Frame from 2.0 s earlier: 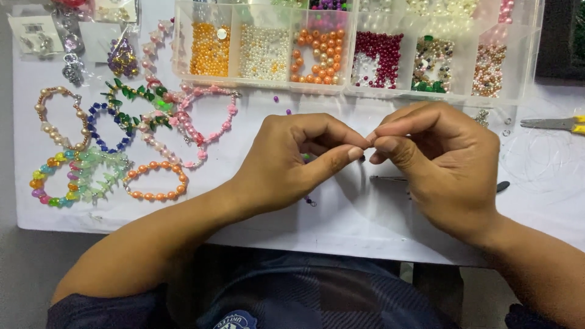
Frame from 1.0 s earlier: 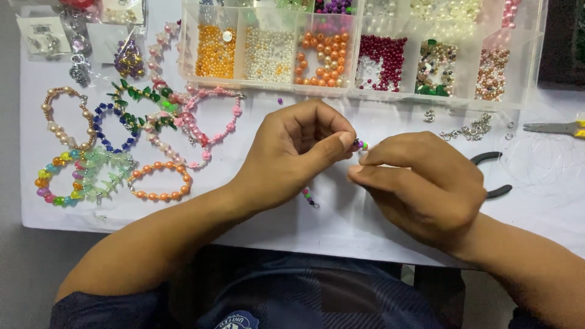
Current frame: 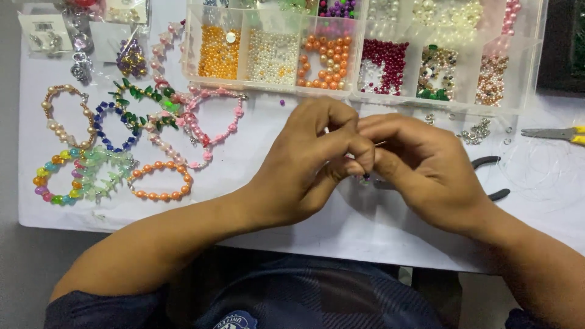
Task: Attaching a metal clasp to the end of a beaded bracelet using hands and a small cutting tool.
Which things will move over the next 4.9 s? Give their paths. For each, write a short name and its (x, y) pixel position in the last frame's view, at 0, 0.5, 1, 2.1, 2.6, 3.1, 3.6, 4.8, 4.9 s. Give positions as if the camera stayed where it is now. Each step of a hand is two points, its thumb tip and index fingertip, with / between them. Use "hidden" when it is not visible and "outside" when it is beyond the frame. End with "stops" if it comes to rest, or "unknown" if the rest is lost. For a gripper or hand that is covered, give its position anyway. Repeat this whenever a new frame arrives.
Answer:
left hand: (351, 156)/(361, 163) (362, 157)/(367, 162) (361, 147)/(365, 153) (361, 149)/(367, 151) (362, 151)/(368, 151) (364, 153)/(370, 150) (364, 154)/(371, 146) stops
right hand: (372, 156)/(356, 137) (370, 168)/(369, 158) (389, 152)/(397, 147) (377, 150)/(385, 148) (378, 153)/(386, 153) stops

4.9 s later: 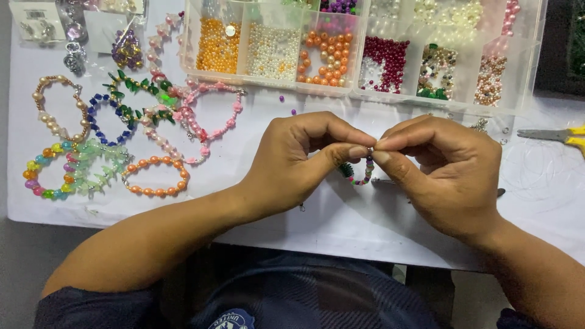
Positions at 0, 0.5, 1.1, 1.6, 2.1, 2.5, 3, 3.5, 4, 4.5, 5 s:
multicolored beaded bracelet strand: (355, 174) (354, 176) (353, 181) (355, 178) (361, 181) (360, 184) (359, 186) (346, 179) (351, 180) (352, 182) (359, 184)
left hand: (364, 150)/(371, 142) (366, 157)/(375, 147) (365, 163)/(367, 160) (367, 155)/(376, 152) (374, 163)/(382, 162) (376, 168)/(382, 172) (375, 170)/(377, 176) (371, 173)/(378, 174) (366, 161)/(364, 168) (364, 166)/(364, 174) (373, 175)/(377, 172)
right hand: (379, 153)/(385, 148) (379, 162)/(389, 148) (370, 172)/(369, 144) (383, 158)/(386, 159) (404, 146)/(408, 151) (409, 150)/(417, 146) (402, 153)/(406, 148) (407, 169)/(414, 161) (380, 155)/(388, 156) (383, 153)/(387, 158) (404, 146)/(405, 155)

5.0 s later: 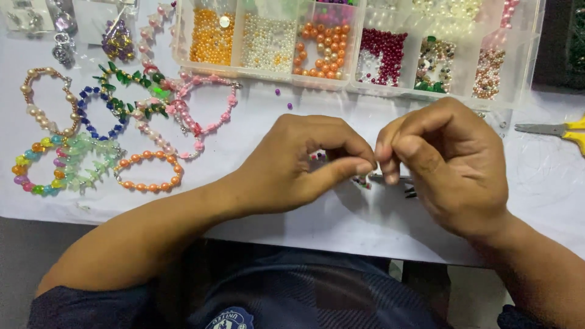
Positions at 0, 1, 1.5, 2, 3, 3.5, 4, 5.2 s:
multicolored beaded bracelet strand: (356, 178) (359, 175) (354, 171) (352, 159) (352, 165) (360, 164) stops
left hand: (372, 169)/(375, 166) (369, 156)/(372, 157) (367, 158)/(369, 157) (356, 135)/(355, 135) (358, 138)/(358, 135) (360, 137)/(338, 123) (361, 139)/(339, 128) (354, 146)/(333, 137)
right hand: (403, 139)/(403, 148) (402, 133)/(402, 141) (365, 155)/(363, 158) (363, 148)/(379, 144) (362, 144)/(369, 144) (377, 137)/(385, 135) (374, 133)/(385, 125) (367, 153)/(391, 136)

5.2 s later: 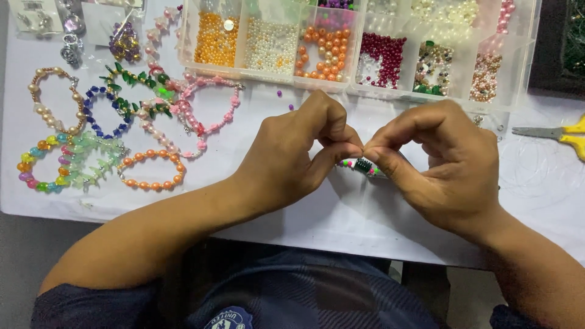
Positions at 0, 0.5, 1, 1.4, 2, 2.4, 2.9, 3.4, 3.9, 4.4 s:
left hand: (354, 146)/(334, 137) (349, 150)/(331, 138) (350, 151)/(333, 135) (361, 150)/(369, 143) (364, 153)/(373, 150) (366, 159)/(368, 158) (353, 154)/(359, 157) (351, 157)/(354, 163) (355, 141)/(361, 148) (354, 147)/(362, 151)
right hand: (367, 153)/(390, 136) (359, 154)/(351, 139) (365, 152)/(364, 155) (381, 139)/(382, 147) (387, 136)/(388, 145) (395, 147)/(396, 152) (372, 142)/(371, 138) (382, 140)/(375, 151) (391, 127)/(384, 136) (393, 129)/(382, 139)

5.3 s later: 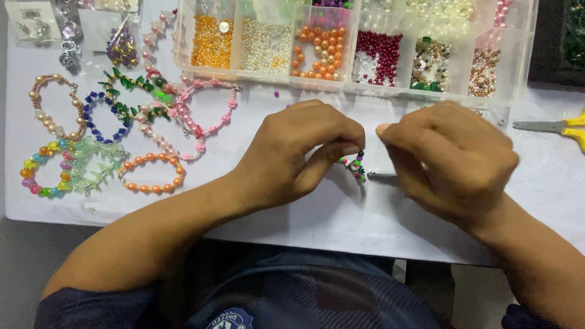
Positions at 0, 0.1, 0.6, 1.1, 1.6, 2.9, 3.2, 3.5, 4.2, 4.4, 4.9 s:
multicolored beaded bracelet strand: (356, 167) (353, 165) (353, 154) (361, 160) (362, 163) (354, 170) (357, 170) (352, 171) (358, 166) (358, 159) (348, 159)
left hand: (353, 141)/(359, 146) (351, 139)/(358, 144) (354, 134)/(360, 132) (366, 156)/(376, 128) (367, 159)/(370, 128) (370, 161)/(361, 158) (369, 163)/(358, 155) (365, 157)/(364, 150) (368, 151)/(369, 146) (357, 138)/(365, 133) (354, 135)/(357, 133)
right hand: (391, 123)/(387, 134) (389, 120)/(391, 126) (394, 128)/(395, 130) (392, 122)/(395, 129) (393, 125)/(389, 129) (360, 158)/(355, 154) (362, 145)/(365, 144) (385, 128)/(388, 127) (366, 143)/(364, 149) (368, 132)/(367, 138) (360, 139)/(364, 141)

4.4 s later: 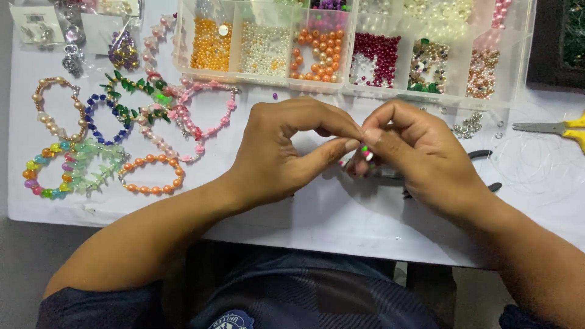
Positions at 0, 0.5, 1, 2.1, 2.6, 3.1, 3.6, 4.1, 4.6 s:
multicolored beaded bracelet strand: (355, 161) (344, 160) (336, 160) (353, 158) (354, 158) (355, 159) (353, 159) (355, 161) (363, 165)
left hand: (353, 140)/(361, 135) (350, 136)/(353, 135) (352, 143)/(353, 140) (351, 137)/(342, 135) (349, 138)/(339, 139) (351, 142)/(340, 138) (347, 139)/(344, 138) (343, 141)/(350, 139) (349, 143)/(345, 136)
right hand: (365, 134)/(364, 140) (356, 141)/(359, 142) (355, 156)/(353, 152) (365, 142)/(382, 130) (364, 139)/(419, 122) (363, 145)/(423, 125) (361, 148)/(402, 124) (359, 141)/(358, 130) (368, 142)/(370, 136)

